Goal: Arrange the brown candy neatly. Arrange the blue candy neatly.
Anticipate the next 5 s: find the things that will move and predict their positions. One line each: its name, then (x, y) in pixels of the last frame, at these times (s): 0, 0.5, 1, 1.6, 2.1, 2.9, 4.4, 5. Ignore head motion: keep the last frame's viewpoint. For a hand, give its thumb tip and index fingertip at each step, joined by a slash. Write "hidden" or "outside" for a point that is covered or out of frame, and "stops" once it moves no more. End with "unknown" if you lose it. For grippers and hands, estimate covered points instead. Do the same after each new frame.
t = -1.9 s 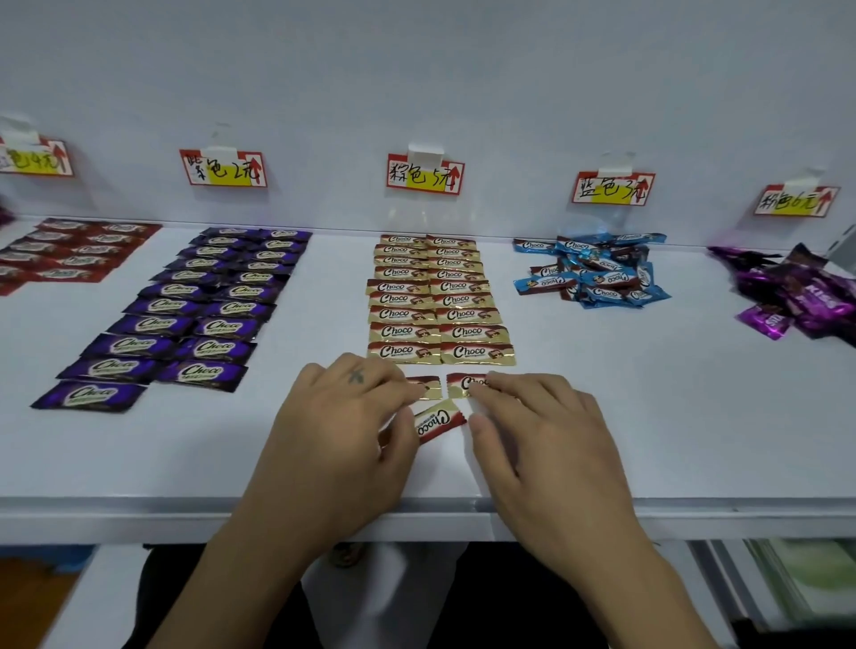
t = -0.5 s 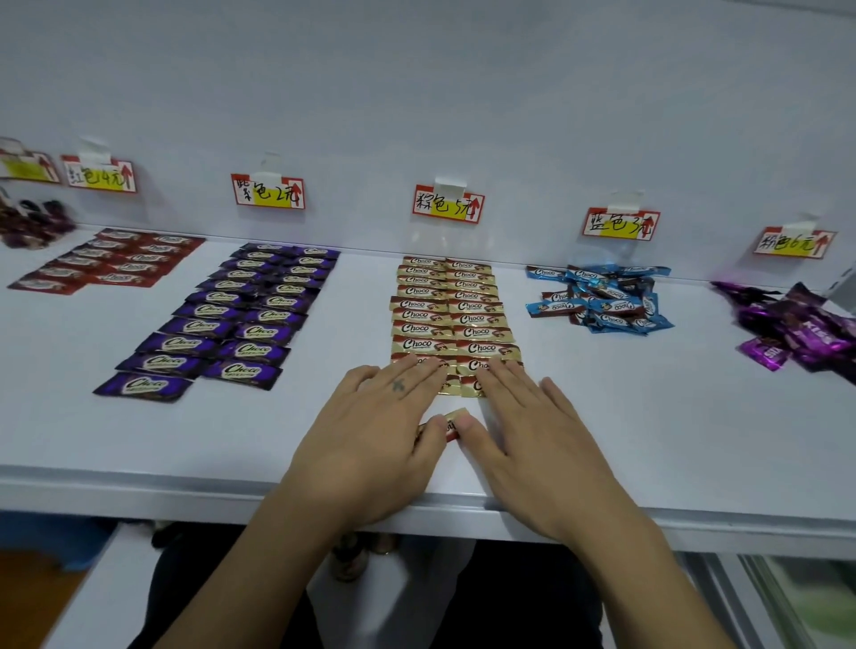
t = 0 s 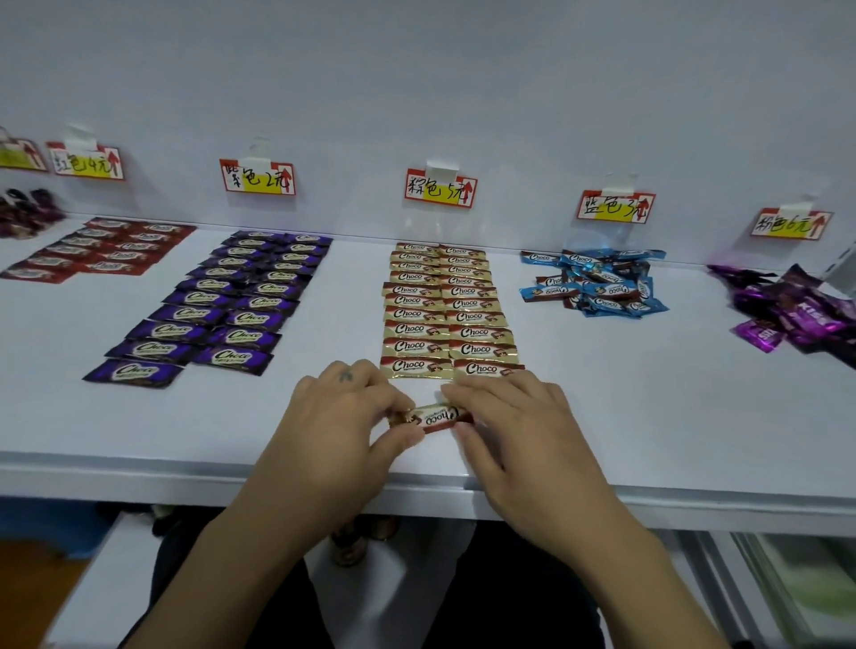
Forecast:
gold-brown Choco candy: (431, 416) (422, 355) (414, 399) (424, 390) (427, 388) (380, 413) stops
pile of blue Choco candies: (601, 282) (601, 282) (601, 282) (601, 282) (601, 282) (633, 273) (655, 338) (664, 336)
blue Choco candy: hidden hidden hidden hidden hidden hidden (614, 262) (605, 277)
left hand: (432, 411)/(423, 395) (418, 338)/(416, 328) (409, 388)/(409, 370) (436, 432)/(439, 402) (433, 436)/(430, 394) (620, 284)/(591, 263) (618, 271)/(608, 252) (600, 269)/(599, 264)
right hand: (453, 423)/(438, 391) (412, 386)/(423, 383) (483, 390)/(540, 339) (480, 395)/(534, 350) (483, 397)/(528, 347) (634, 300)/(632, 268) (652, 279)/(628, 271) (653, 274)/(644, 274)

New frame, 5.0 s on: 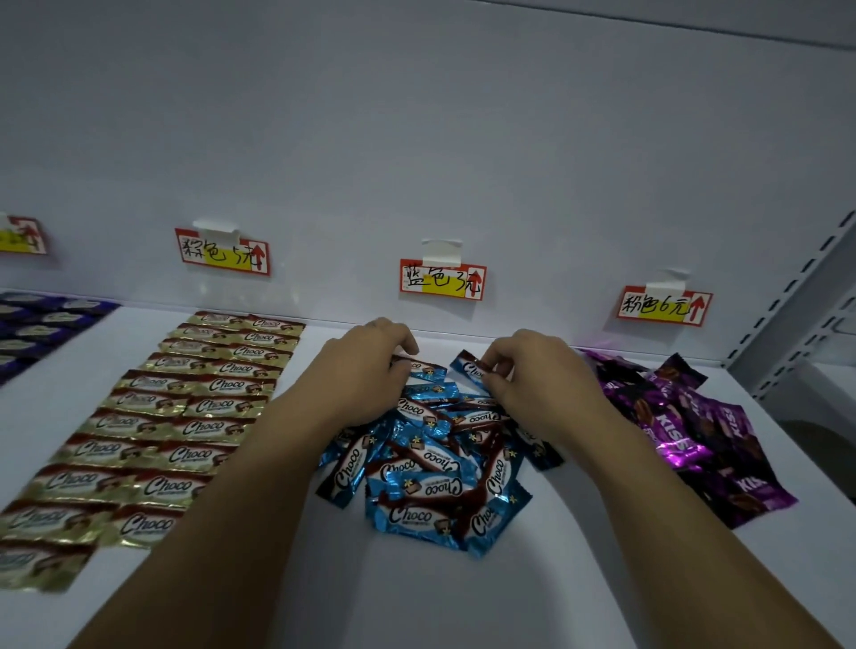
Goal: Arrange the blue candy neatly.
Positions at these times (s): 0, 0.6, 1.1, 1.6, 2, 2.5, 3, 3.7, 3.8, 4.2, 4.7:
blue Choco candy: (419, 369) (437, 365) (421, 350) (419, 344) stops
blue Choco candy: (475, 369) (476, 364) (468, 362) (468, 348) stops
left hand: (412, 359)/(420, 350) (442, 376)/(436, 353) (438, 366)/(434, 343) (436, 368)/(430, 338) (435, 372)/(429, 341) (445, 372)/(432, 341) (445, 369)/(431, 342) (438, 402)/(437, 383) (435, 397)/(431, 386) (424, 373)/(428, 362) (422, 383)/(410, 387)
right hand: (481, 367)/(475, 365) (486, 337)/(477, 325) (456, 366)/(464, 352) (447, 371)/(460, 340) (478, 368)/(475, 354) (453, 374)/(458, 350) (451, 374)/(457, 347) (491, 398)/(459, 381) (487, 404)/(462, 377) (490, 405)/(464, 385) (504, 415)/(464, 388)

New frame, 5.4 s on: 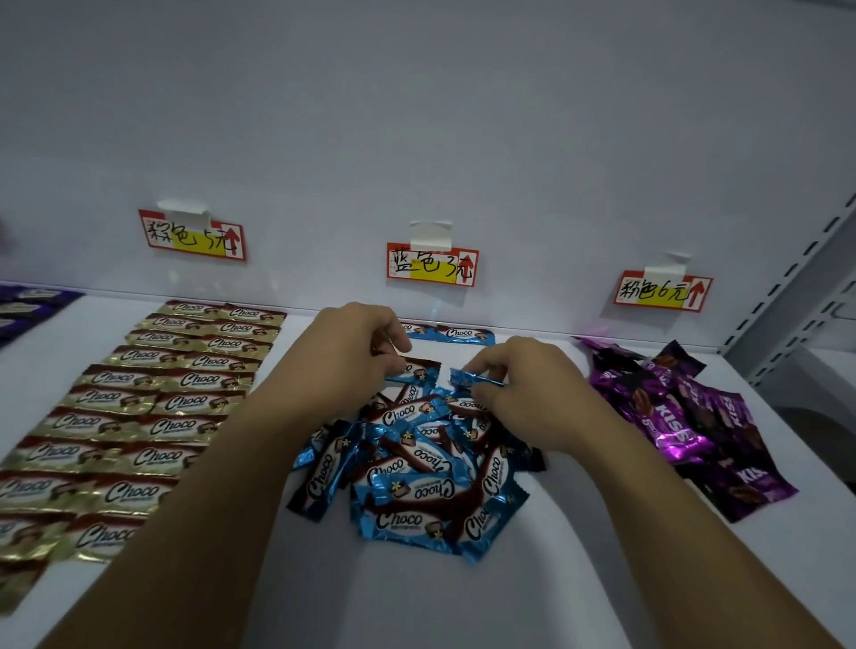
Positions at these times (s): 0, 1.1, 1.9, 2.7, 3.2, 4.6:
blue Choco candy: (413, 371) (406, 367) (395, 349) (401, 343) stops
blue Choco candy: (475, 380) (459, 376) (451, 352) (459, 346) stops
blue Choco candy: hidden hidden hidden hidden (411, 391) (415, 373)
right hand: (467, 378)/(455, 370) (468, 370)/(437, 365) (432, 380)/(431, 337) (442, 371)/(446, 358) (467, 374)/(449, 326) (497, 344)/(502, 327)

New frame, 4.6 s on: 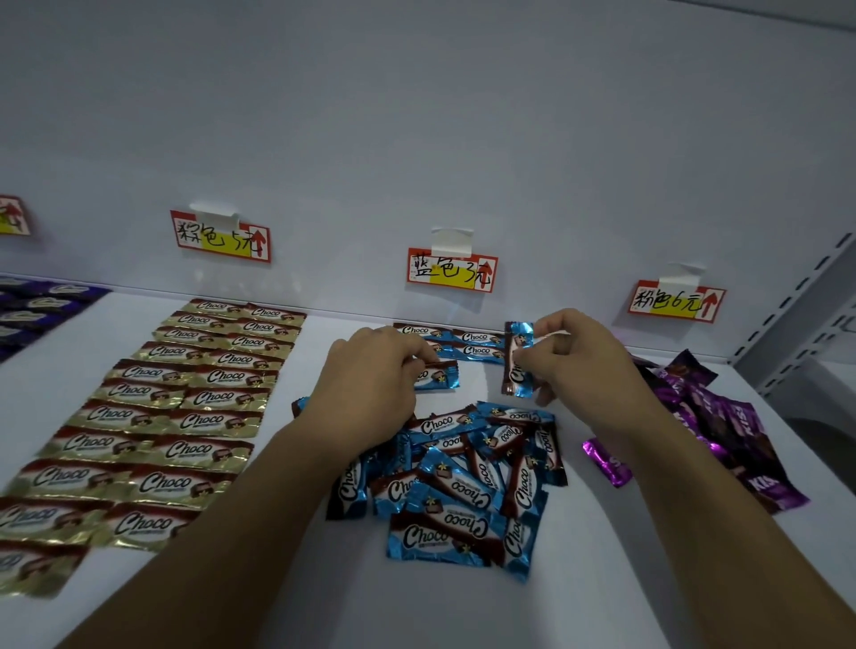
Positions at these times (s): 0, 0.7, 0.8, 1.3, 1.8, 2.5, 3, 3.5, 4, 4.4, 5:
blue Choco candy: (519, 359) (495, 386) (495, 386) (480, 379) (472, 373) stops
blue Choco candy: hidden hidden hidden hidden hidden hidden (390, 396) (396, 416) (389, 432) (417, 378) (400, 384)
blue Choco candy: hidden hidden hidden hidden hidden hidden (438, 425) (445, 419) (459, 395) (462, 385) (476, 396)
left hand: (419, 350)/(440, 347) (444, 378)/(444, 360) (445, 377)/(446, 358) (441, 373)/(444, 344) (436, 377)/(439, 353) (433, 383)/(442, 355) (347, 380)/(385, 332) (394, 404)/(419, 385) (396, 392)/(403, 399) (413, 370)/(425, 343) (405, 368)/(405, 355)
right hand: (515, 349)/(520, 333) (505, 358)/(514, 363) (495, 387)/(481, 367) (471, 372)/(468, 361) (471, 379)/(460, 367) (474, 385)/(470, 372) (461, 390)/(444, 368) (446, 425)/(430, 398) (464, 400)/(458, 397) (464, 382)/(458, 378) (493, 373)/(480, 373)

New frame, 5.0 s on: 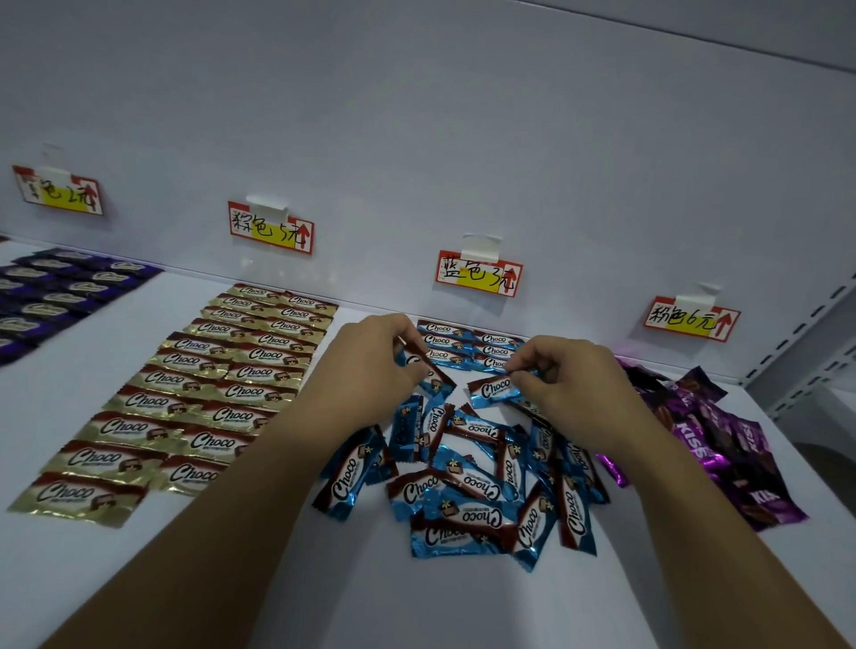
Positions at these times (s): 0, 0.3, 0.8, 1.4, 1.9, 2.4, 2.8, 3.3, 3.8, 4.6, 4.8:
blue Choco candy: (427, 372) (443, 382) (446, 383) (455, 381) (461, 377) (460, 373) (460, 374) (461, 373) (468, 377) stops
left hand: (432, 358)/(433, 345) (438, 363)/(437, 357) (452, 379)/(465, 377) (463, 389)/(468, 366) (465, 383)/(464, 362) (454, 373)/(469, 361) (450, 377)/(462, 373) (452, 381)/(455, 381) (461, 389)/(459, 384) (481, 416)/(496, 390) (495, 441)/(497, 419)
right hand: (513, 369)/(501, 369) (516, 365)/(504, 363) (521, 404)/(541, 390) (494, 400)/(482, 373) (500, 384)/(486, 363) (507, 391)/(491, 395) (500, 390)/(488, 387) (491, 398)/(488, 375) (487, 390)/(475, 360) (529, 431)/(520, 397) (526, 431)/(515, 401)

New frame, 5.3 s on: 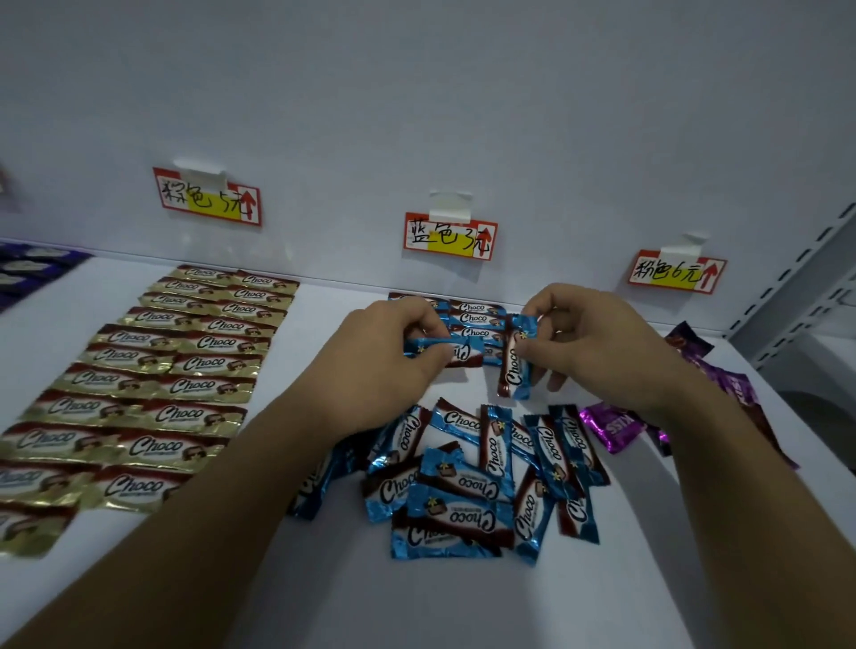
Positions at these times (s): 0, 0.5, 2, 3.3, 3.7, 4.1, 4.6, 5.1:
blue Choco candy: (451, 351) (438, 348) (430, 370) (426, 367) (432, 370) stops
blue Choco candy: (518, 357) (492, 339) (465, 374) stops
left hand: (458, 341)/(454, 342) (459, 329)/(436, 336) (419, 358)/(426, 345) (428, 423)/(437, 378) (445, 407)/(444, 367) (450, 398)/(448, 357) (448, 396)/(446, 347) (421, 395)/(465, 375)
right hand: (513, 342)/(513, 328) (507, 322)/(518, 316) (475, 366)/(452, 357) (465, 460)/(447, 396) (464, 456)/(458, 410) (470, 375)/(465, 370) (467, 377)/(459, 356) (472, 434)/(465, 388)

